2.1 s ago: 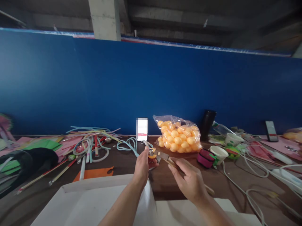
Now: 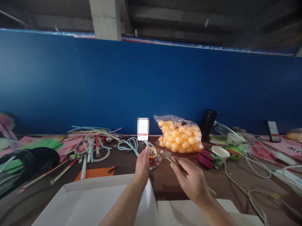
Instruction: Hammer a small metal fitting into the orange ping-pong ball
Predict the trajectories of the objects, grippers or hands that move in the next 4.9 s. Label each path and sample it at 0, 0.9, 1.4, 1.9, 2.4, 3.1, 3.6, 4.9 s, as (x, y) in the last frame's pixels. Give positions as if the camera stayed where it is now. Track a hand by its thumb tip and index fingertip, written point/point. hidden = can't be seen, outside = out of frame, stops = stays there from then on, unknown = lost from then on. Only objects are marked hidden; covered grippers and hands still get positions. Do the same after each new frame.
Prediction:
wooden-handled hammer: (180, 167) (179, 170) (179, 168) (178, 169) (178, 169) (179, 168) (177, 170) (171, 187)
orange ping-pong ball with metal studs: (152, 154) (152, 154) (152, 154) (152, 155) (151, 155) (152, 155) (152, 154) (142, 152)
left hand: (148, 146)/(155, 148) (148, 145)/(156, 150) (148, 146)/(156, 149) (147, 145)/(156, 149) (147, 146)/(156, 149) (147, 146)/(156, 149) (147, 145)/(155, 149) (137, 145)/(144, 148)
right hand: (174, 166)/(171, 160) (173, 167)/(168, 161) (173, 167)/(169, 161) (172, 168)/(167, 162) (172, 169)/(168, 162) (173, 167)/(170, 160) (170, 169)/(166, 162) (167, 193)/(165, 191)

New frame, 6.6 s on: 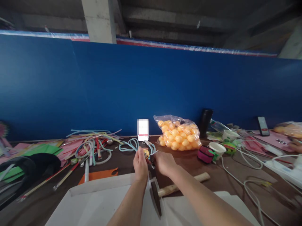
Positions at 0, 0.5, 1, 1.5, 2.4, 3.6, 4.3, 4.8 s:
orange ping-pong ball with metal studs: (146, 153) (146, 153) (146, 153) (153, 150) (153, 151) (155, 152) stops
small metal fitting: hidden hidden (156, 155) (161, 154) (164, 154) (165, 155) (165, 154) (162, 155)
left hand: (140, 147)/(147, 149) (141, 147)/(147, 149) (141, 147)/(148, 149) (150, 147)/(152, 143) (152, 148)/(153, 144) (153, 146)/(156, 147) (153, 146)/(156, 146) (156, 148)/(157, 145)
right hand: (156, 161)/(154, 163) (155, 160)/(154, 163) (156, 156)/(155, 158) (161, 153)/(161, 154) (165, 153)/(164, 153) (166, 152)/(166, 154) (166, 151)/(166, 154) (163, 154)/(162, 154)

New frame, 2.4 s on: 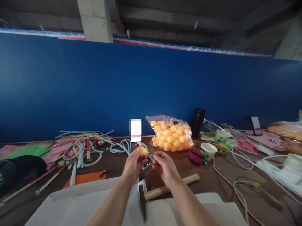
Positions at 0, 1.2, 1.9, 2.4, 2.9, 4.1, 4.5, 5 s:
orange ping-pong ball with metal studs: (143, 152) (144, 153) (145, 153) (147, 153) (148, 154) (150, 154) stops
left hand: (141, 149)/(144, 145) (142, 147)/(146, 148) (142, 147)/(146, 147) (145, 149)/(147, 146) (148, 151)/(149, 147) (151, 153)/(152, 151) stops

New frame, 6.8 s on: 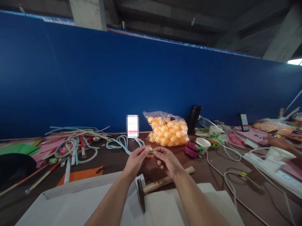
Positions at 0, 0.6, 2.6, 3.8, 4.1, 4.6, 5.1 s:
orange ping-pong ball with metal studs: (149, 151) (149, 152) hidden (148, 153) (148, 153) (146, 151) (142, 149)
small metal fitting: (151, 150) (152, 151) (151, 151) (150, 151) (150, 152) (147, 150) (142, 148)
right hand: (154, 152)/(153, 153) (154, 151)/(154, 154) (153, 153)/(155, 155) (151, 151)/(154, 155) (151, 151)/(154, 156) (149, 152)/(150, 156) (168, 183)/(161, 180)

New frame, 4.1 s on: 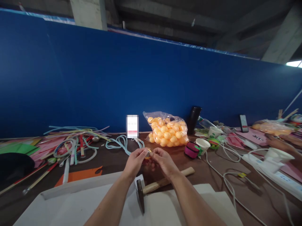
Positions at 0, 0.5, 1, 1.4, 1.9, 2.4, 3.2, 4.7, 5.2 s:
wooden-handled hammer: (161, 183) (161, 183) (161, 184) (159, 179) (166, 159) stops
orange ping-pong ball with metal studs: (148, 153) (145, 152) (142, 150) stops
small metal fitting: (150, 152) (147, 150) (142, 148) stops
left hand: (148, 149)/(150, 149) (144, 147)/(147, 146) (141, 146)/(143, 145) (140, 145)/(142, 144) (140, 145)/(141, 142) (140, 145)/(142, 144) stops
right hand: (151, 152)/(154, 156) (149, 153)/(150, 156) (168, 184)/(160, 180) (165, 183)/(158, 180) (164, 161)/(160, 157) (165, 159)/(161, 154) stops

